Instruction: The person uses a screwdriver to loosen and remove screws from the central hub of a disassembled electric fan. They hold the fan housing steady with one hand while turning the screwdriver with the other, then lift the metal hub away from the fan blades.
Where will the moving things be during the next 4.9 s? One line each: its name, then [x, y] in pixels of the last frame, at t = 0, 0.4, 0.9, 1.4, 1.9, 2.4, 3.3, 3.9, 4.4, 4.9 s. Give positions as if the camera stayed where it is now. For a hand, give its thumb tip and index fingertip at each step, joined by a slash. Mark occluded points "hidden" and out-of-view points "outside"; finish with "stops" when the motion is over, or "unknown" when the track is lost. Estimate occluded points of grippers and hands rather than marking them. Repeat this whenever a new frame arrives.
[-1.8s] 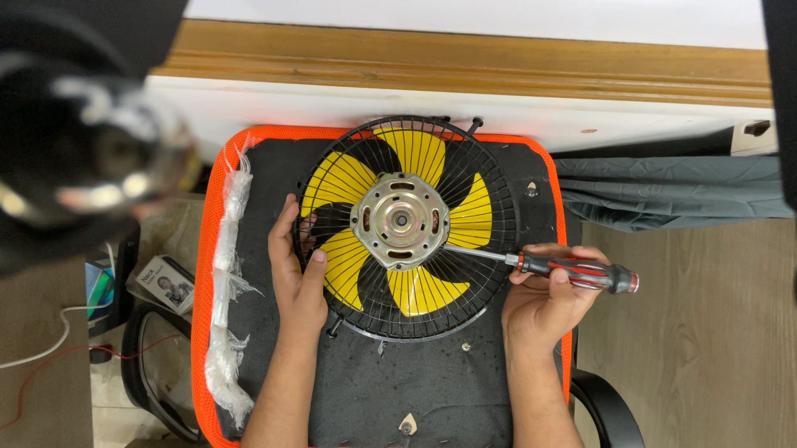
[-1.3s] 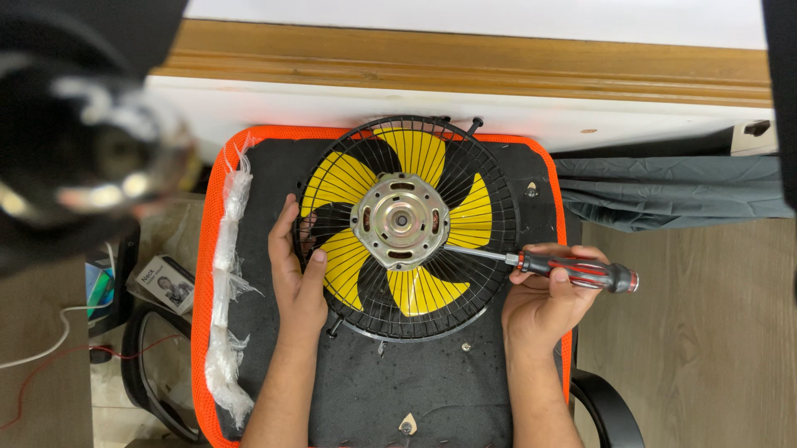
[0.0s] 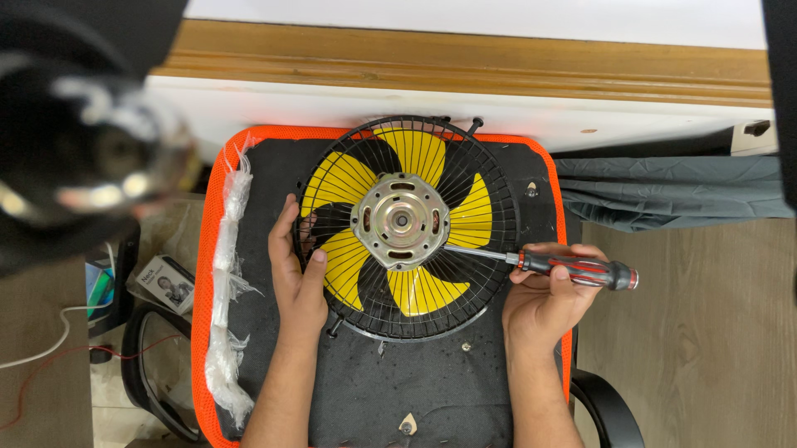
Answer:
red and black screwdriver: [548, 264] [548, 264] [547, 265] [548, 270] [549, 270] [549, 269] [548, 280] [548, 275] [550, 273] [553, 271]
right hand: [560, 263]/[579, 246] [561, 265]/[579, 246] [558, 269]/[577, 249] [555, 279]/[591, 249] [549, 269]/[576, 266] [551, 270]/[600, 255] [549, 279]/[611, 269] [550, 275]/[589, 256] [551, 268]/[583, 261] [552, 272]/[599, 254]

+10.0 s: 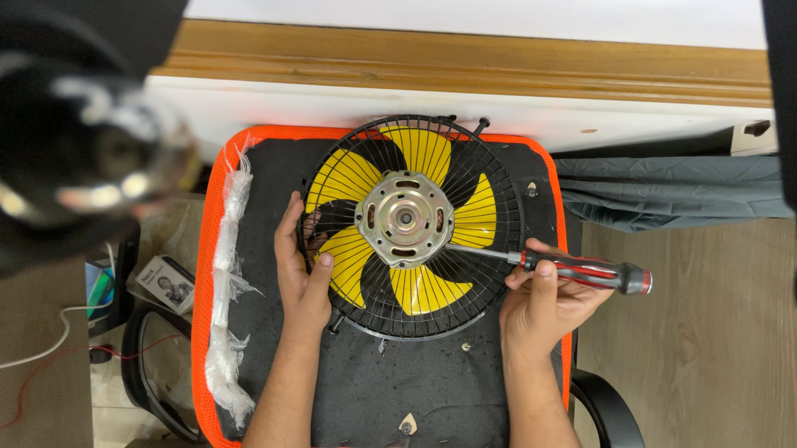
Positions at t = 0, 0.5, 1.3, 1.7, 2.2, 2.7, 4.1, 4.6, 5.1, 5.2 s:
right hand: [545, 260]/[587, 256] [548, 270]/[599, 246] [550, 270]/[595, 248] [546, 264]/[581, 261] [545, 263]/[590, 253] [544, 272]/[592, 251] [552, 283]/[586, 258] [547, 265]/[587, 259] [548, 280]/[591, 260] [548, 276]/[589, 260]

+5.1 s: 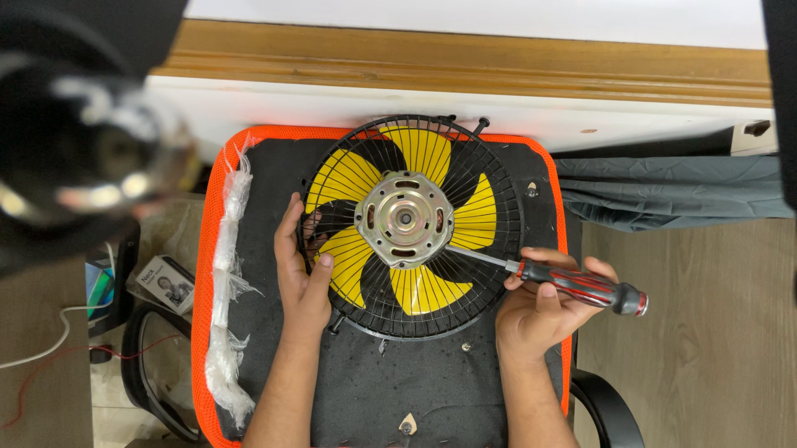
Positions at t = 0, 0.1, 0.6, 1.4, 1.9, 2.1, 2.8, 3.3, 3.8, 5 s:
red and black screwdriver: [553, 277] [554, 276] [552, 285] [552, 284] [551, 282] [552, 285] [395, 342] [358, 326] [272, 271] [267, 291]
left hand: [329, 249]/[299, 203] [329, 249]/[299, 203] [329, 249]/[298, 204] [329, 249]/[299, 203] [329, 249]/[298, 203] [329, 250]/[299, 204] [347, 337]/[298, 271] [339, 391]/[339, 308] [220, 286]/[239, 252] [228, 313]/[217, 268]
right hand: [548, 280]/[591, 259] [548, 276]/[589, 260] [547, 276]/[573, 275] [549, 286]/[587, 258] [553, 283]/[585, 266] [547, 290]/[585, 271] [377, 326]/[394, 313] [355, 344]/[385, 304] [454, 330]/[481, 273] [531, 254]/[517, 227]

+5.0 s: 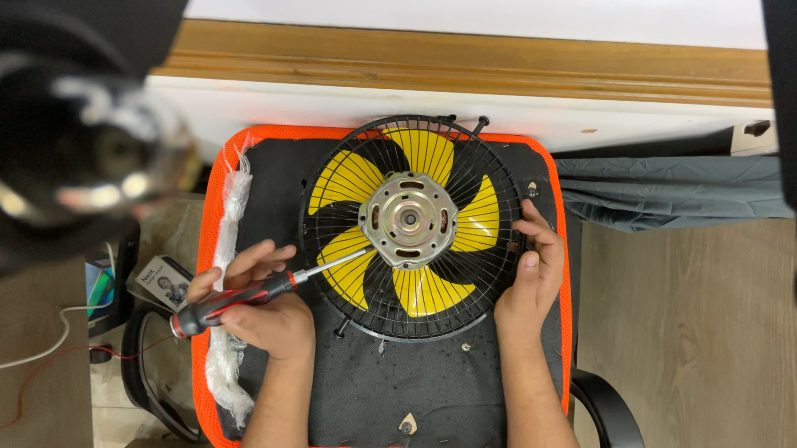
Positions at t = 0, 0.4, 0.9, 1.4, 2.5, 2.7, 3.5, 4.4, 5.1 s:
red and black screwdriver: [267, 290] [267, 286] [264, 271] [264, 271] [268, 270] [269, 271] [270, 277] [270, 280] [272, 272]
left hand: [228, 312]/[217, 267] [248, 287]/[235, 270] [239, 274]/[231, 259] [235, 270]/[231, 255] [229, 266]/[239, 255] [221, 279]/[235, 248] [222, 286]/[255, 260] [212, 294]/[262, 251] [221, 279]/[266, 244]

